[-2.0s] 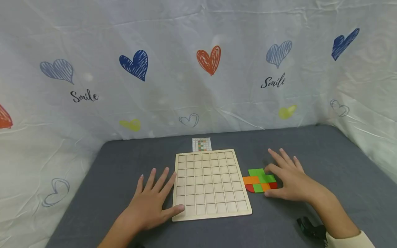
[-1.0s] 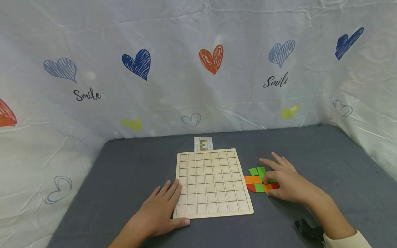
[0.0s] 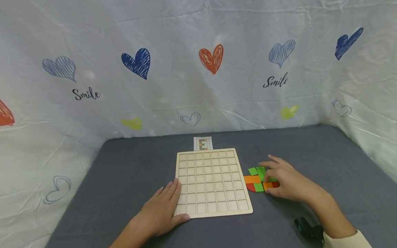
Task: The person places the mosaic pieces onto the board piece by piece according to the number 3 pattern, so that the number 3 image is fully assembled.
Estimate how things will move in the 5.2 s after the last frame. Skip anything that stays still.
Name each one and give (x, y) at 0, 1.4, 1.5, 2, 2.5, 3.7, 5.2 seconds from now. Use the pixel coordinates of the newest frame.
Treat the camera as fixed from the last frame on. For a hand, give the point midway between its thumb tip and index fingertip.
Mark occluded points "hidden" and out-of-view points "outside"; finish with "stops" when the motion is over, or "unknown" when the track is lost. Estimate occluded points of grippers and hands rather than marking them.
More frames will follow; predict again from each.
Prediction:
orange square tile: (268, 185) (236, 168) (233, 168) (223, 163) (217, 162) stops
green square tile: (261, 170) hidden hidden hidden hidden hidden (254, 164)
right hand: (264, 189) (236, 170) (235, 170) (223, 166) (219, 164) (224, 165) (256, 163)

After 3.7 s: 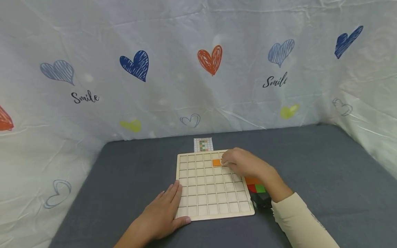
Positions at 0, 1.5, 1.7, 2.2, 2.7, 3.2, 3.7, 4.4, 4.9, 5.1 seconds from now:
green square tile: hidden (255, 164) (252, 163) (241, 161) (228, 161) (216, 163) (212, 163) (207, 163) stops
right hand: (225, 166) (257, 164) (251, 164) (239, 163) (226, 163) (217, 164) (214, 165) (207, 170) (239, 181) (269, 174)

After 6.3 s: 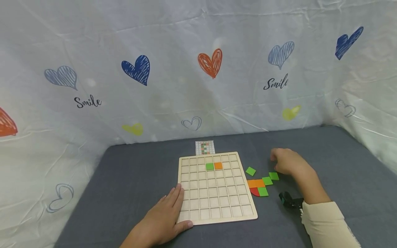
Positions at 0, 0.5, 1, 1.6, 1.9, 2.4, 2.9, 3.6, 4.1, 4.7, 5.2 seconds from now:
red quarter-circle tile: (278, 171) (268, 163) (265, 163) (265, 164) (262, 165) (253, 162) (231, 162) (209, 167) (202, 168) stops
right hand: (274, 165) (266, 164) (265, 162) (264, 164) (260, 167) (251, 164) (229, 164) (208, 169) (203, 170) (202, 169) (211, 180)

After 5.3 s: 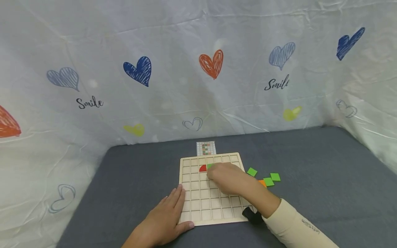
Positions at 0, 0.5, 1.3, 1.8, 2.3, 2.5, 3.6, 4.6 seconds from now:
green square tile: (252, 172) (252, 172) (251, 171) (251, 170) (236, 172) (229, 172) (207, 175) (203, 176)
right hand: (216, 180) (252, 180) (259, 174) (259, 173) (242, 175) (233, 175) (210, 177) (211, 186)

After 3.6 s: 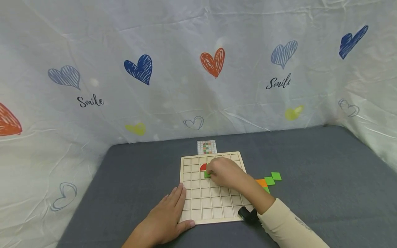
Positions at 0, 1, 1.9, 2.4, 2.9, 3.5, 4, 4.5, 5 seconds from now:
orange square tile: (263, 183) (263, 183) (263, 183) (263, 183) (263, 183) (263, 183) (263, 183) (264, 183) (255, 183)
right hand: (211, 176) (212, 185) (253, 186) (264, 185) (264, 186) (265, 189) (262, 188) (262, 186) (253, 186)

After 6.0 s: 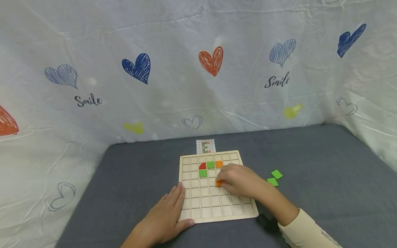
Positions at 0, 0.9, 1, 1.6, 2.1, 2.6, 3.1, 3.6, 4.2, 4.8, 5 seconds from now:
orange square tile: (220, 183) (203, 184) stops
green square tile: (277, 174) (277, 174) (277, 174) (277, 174) (277, 174) (278, 176) (279, 178) (270, 180) (269, 179) (262, 178) (259, 177)
green square tile: (272, 182) (272, 182) (272, 182) (272, 182) (272, 182) (271, 181) (271, 181) (261, 182) stops
right hand: (219, 185) (206, 186) (206, 186) (208, 185) (214, 190) (248, 180) (277, 182) (266, 184) (267, 183) (259, 179) (255, 179)

